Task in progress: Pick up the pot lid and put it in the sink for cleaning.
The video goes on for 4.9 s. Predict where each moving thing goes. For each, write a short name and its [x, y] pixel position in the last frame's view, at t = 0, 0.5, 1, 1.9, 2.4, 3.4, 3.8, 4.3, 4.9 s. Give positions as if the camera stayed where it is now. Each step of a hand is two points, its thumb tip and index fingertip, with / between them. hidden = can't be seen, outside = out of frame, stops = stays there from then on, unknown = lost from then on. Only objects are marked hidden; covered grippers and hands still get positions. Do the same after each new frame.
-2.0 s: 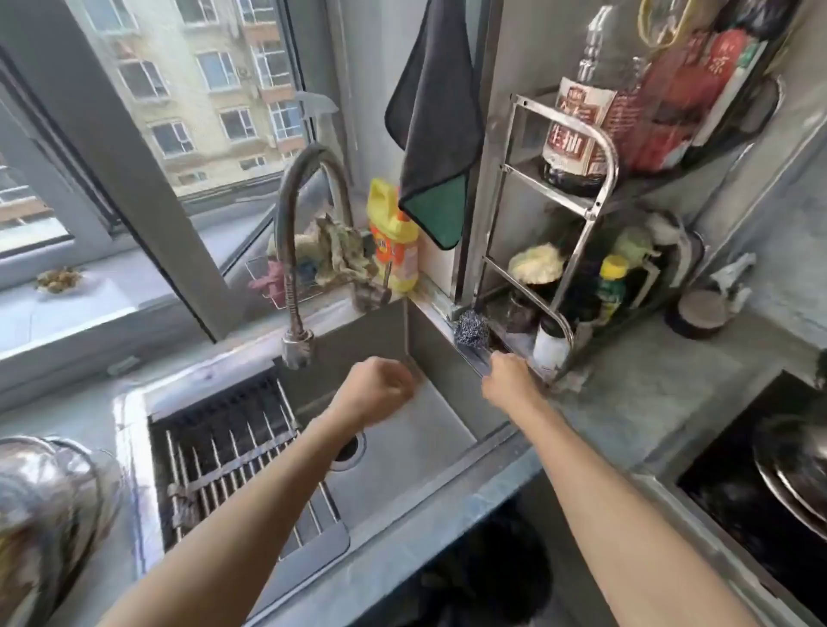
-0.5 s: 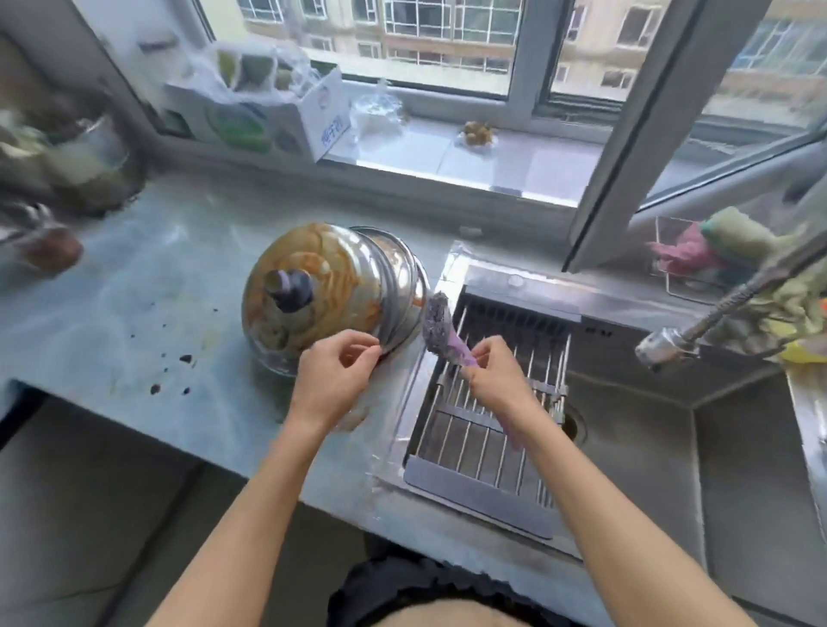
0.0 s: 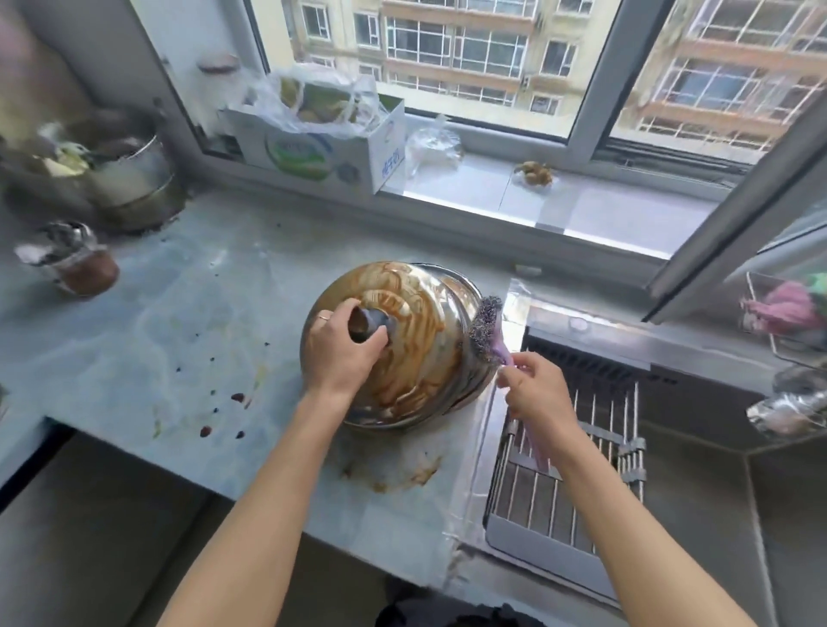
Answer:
steel pot lid with black knob: [385, 344] [471, 397] [569, 473] [571, 460] [605, 445] [609, 484] [614, 502] [623, 516] [612, 521]
purple-handled steel wool brush: [498, 344] [654, 439] [795, 562] [761, 545] [815, 484] [798, 422] [802, 424] [816, 439] [781, 478]
left hand: [391, 325]/[362, 308] [582, 382]/[571, 325] [734, 504]/[728, 448] [603, 464]/[623, 461] [682, 427]/[705, 430] [686, 446]/[706, 453] [695, 446]/[719, 478] [714, 467]/[734, 504] [698, 479]/[694, 470]
right hand: [506, 375]/[496, 365] [638, 437]/[633, 441] [766, 557]/[777, 559] [751, 553]/[738, 544] outside outside outside [825, 433]/outside outside

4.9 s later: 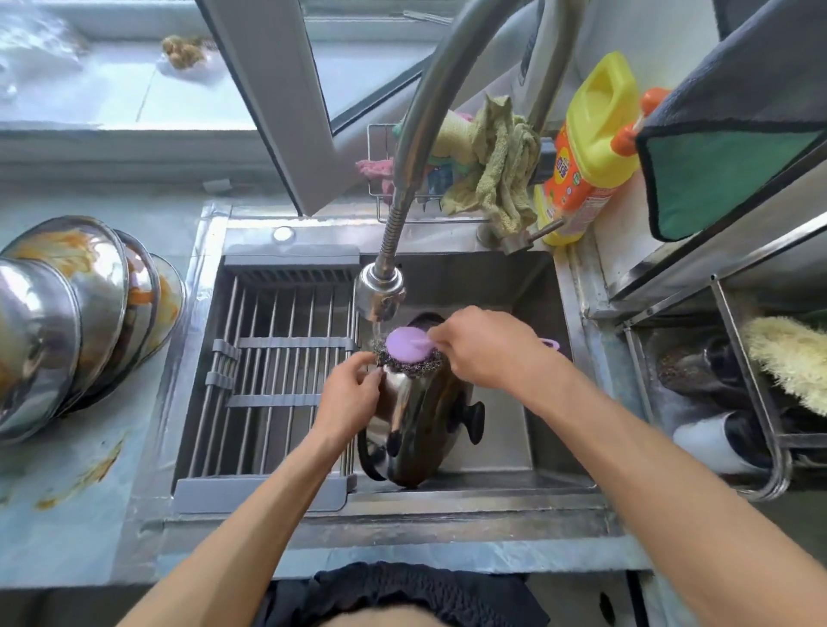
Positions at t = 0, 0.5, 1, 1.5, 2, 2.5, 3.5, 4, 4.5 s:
steel pot lid with black knob: [420, 403] [405, 405] [401, 406] [401, 405] [407, 401] [404, 402] [400, 400] [403, 403] [407, 404]
purple-handled steel wool brush: [416, 345] [411, 321] [396, 330] [393, 332] [412, 319] [411, 320] [419, 318] [413, 319] [395, 332]
left hand: [377, 367]/[384, 356] [356, 377]/[367, 380] [362, 368]/[371, 369] [361, 378]/[364, 379] [358, 394]/[369, 394] [365, 365]/[371, 374] [366, 381]/[375, 378] [359, 376]/[369, 384] [355, 369]/[369, 369]
right hand: [461, 350]/[459, 359] [440, 316]/[434, 314] [429, 317]/[426, 319] [433, 325]/[427, 327] [438, 313]/[431, 313] [438, 313]/[432, 316] [441, 315]/[437, 314] [438, 315]/[431, 313] [431, 320]/[429, 320]

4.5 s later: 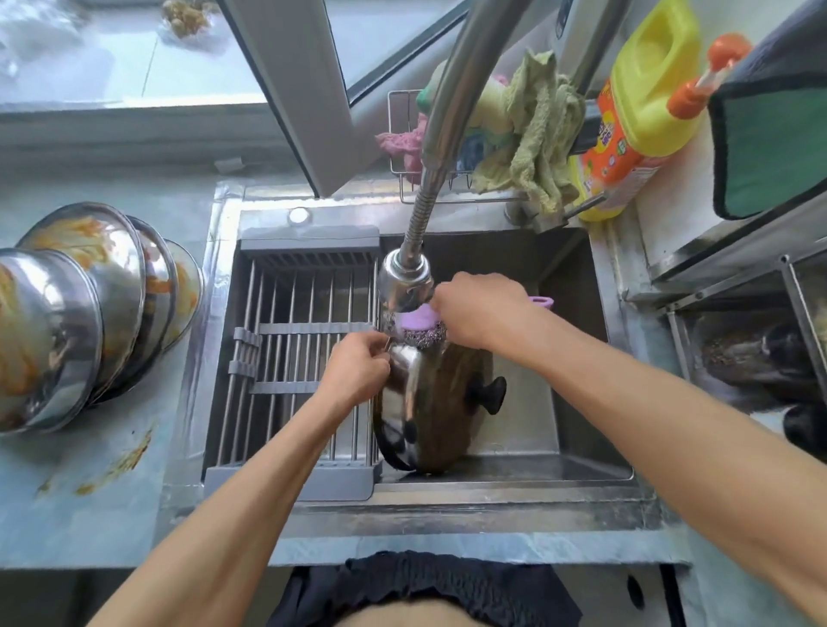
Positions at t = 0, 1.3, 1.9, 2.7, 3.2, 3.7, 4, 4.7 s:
steel pot lid with black knob: [433, 394] [428, 394] [429, 393] [444, 396] [448, 381] [447, 380] [439, 388] [428, 384]
purple-handled steel wool brush: [420, 321] [444, 306] [446, 306] [433, 325] [493, 304] [434, 321] [420, 331] [450, 295]
left hand: [379, 359]/[393, 358] [389, 375]/[391, 381] [377, 378]/[394, 384] [391, 358]/[398, 366] [400, 333]/[411, 354] [382, 328]/[399, 351] [373, 338]/[388, 359] [355, 344]/[376, 365]
right hand: [459, 309]/[456, 308] [471, 300]/[465, 297] [472, 301]/[466, 297] [471, 313]/[463, 313] [521, 315]/[518, 327] [477, 339]/[462, 331] [464, 349]/[450, 338] [470, 305]/[469, 303]

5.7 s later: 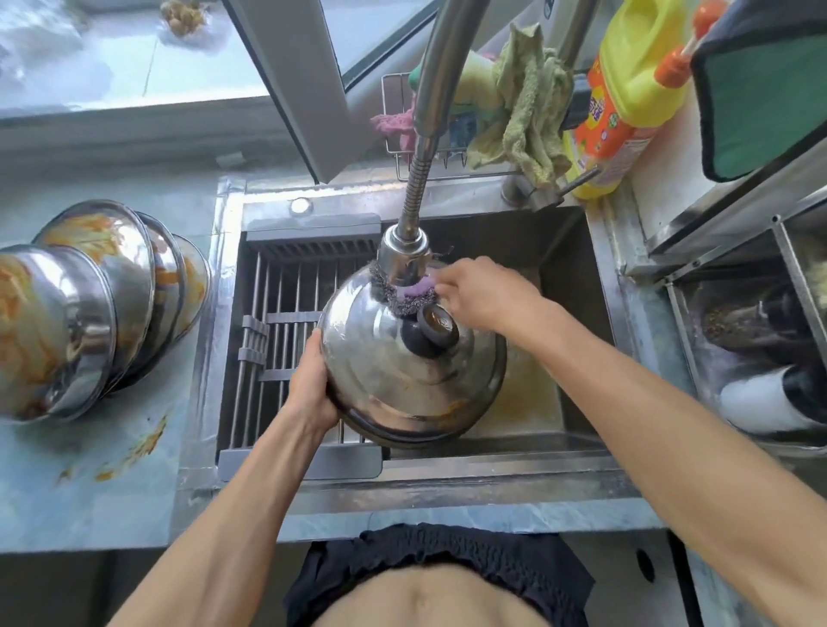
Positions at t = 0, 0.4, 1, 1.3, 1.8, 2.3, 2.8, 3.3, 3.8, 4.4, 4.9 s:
steel pot lid with black knob: [412, 353] [410, 351] [412, 341] [409, 328] [413, 333] [420, 332] [377, 339] [393, 344] [396, 351] [404, 353] [405, 357]
purple-handled steel wool brush: [419, 288] [456, 266] [490, 309] [495, 352] [476, 357] [472, 370] [478, 311] [459, 321] [437, 290] [491, 279] [433, 299]
left hand: [343, 326]/[359, 329] [340, 320]/[351, 328] [345, 311]/[357, 319] [343, 304]/[358, 314] [346, 302]/[363, 320] [348, 305]/[368, 320] [297, 313]/[319, 334] [313, 312]/[327, 332] [320, 316]/[332, 334] [327, 321]/[342, 336] [330, 320]/[353, 342]
right hand: [447, 291]/[439, 297] [483, 285]/[479, 281] [517, 334]/[506, 337] [519, 374]/[506, 369] [505, 381]/[493, 376] [505, 398]/[497, 394] [508, 338]/[507, 353] [498, 339]/[491, 347] [467, 312]/[458, 305] [524, 296]/[513, 309] [467, 312]/[462, 313]

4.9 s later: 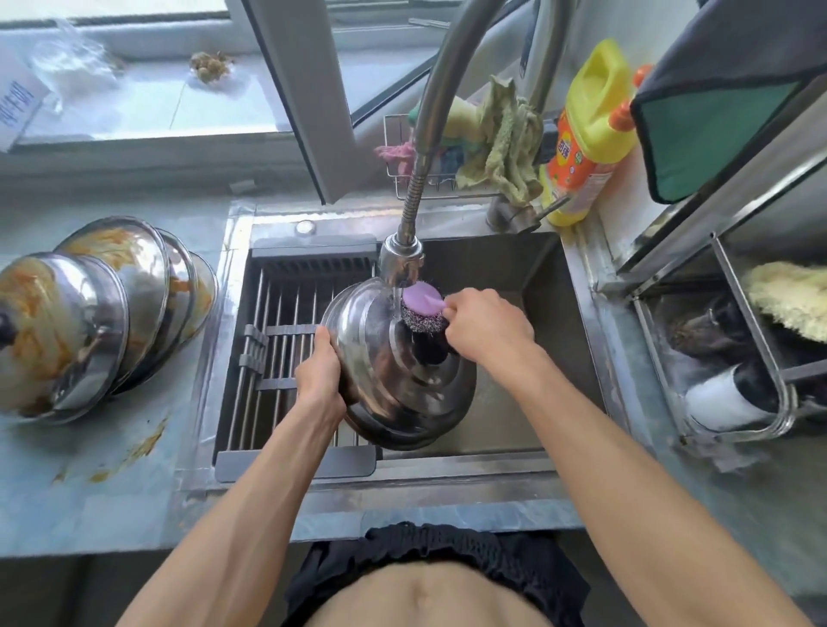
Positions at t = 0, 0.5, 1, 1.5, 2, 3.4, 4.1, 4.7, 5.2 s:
steel pot lid with black knob: [399, 362] [415, 365] [422, 358] [415, 340] [423, 339] [414, 341] [410, 333] [441, 365] [487, 349]
purple-handled steel wool brush: [426, 304] [409, 293] [470, 268] [507, 370] [485, 373] [454, 286] [434, 340] [449, 287] [572, 297]
left hand: [332, 325]/[351, 347] [347, 316]/[371, 354] [348, 317]/[372, 334] [349, 312]/[368, 327] [356, 308]/[377, 330] [347, 305]/[371, 332] [349, 290]/[374, 326] [403, 316]/[398, 365] [483, 337]/[463, 365]
right hand: [457, 315]/[453, 317] [440, 303]/[432, 306] [506, 290]/[502, 300] [527, 392]/[511, 380] [511, 396]/[507, 394] [486, 303]/[483, 305] [460, 363]/[456, 354] [487, 294]/[479, 296] [551, 300]/[559, 333]

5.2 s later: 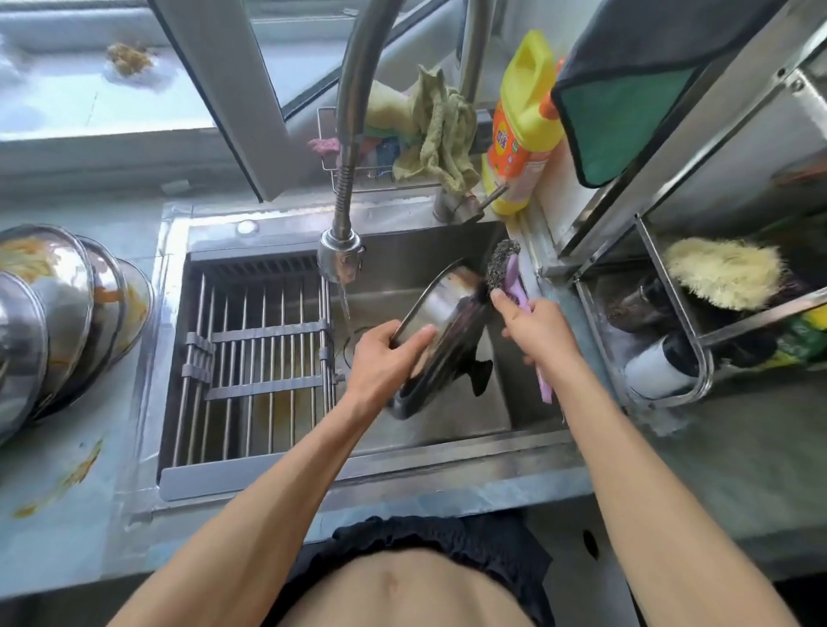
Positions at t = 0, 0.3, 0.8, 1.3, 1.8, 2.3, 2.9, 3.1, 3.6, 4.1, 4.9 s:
steel pot lid with black knob: [437, 339] [460, 336] [479, 320] [392, 337] [380, 349] [409, 377] [403, 363] [395, 352] [393, 340] [394, 317] [391, 346]
purple-handled steel wool brush: [514, 282] [562, 283] [599, 268] [485, 300] [370, 307] [357, 353] [370, 339] [382, 328] [367, 357] [392, 366] [427, 343]
left hand: [431, 327]/[414, 357] [485, 392]/[464, 393] [398, 336]/[385, 330] [329, 346]/[322, 313] [303, 320]/[308, 310] [330, 342]/[345, 343] [332, 321]/[342, 315] [325, 316]/[335, 303] [321, 302]/[328, 289] [330, 292]/[327, 268] [342, 290]/[349, 294]
right hand: [494, 287]/[505, 318] [509, 287]/[545, 283] [558, 303]/[590, 299] [493, 328]/[493, 337] [398, 326]/[383, 317] [396, 371]/[385, 373] [400, 354]/[392, 355] [412, 343]/[400, 346] [405, 368]/[381, 358] [427, 377]/[402, 367] [442, 360]/[442, 360]

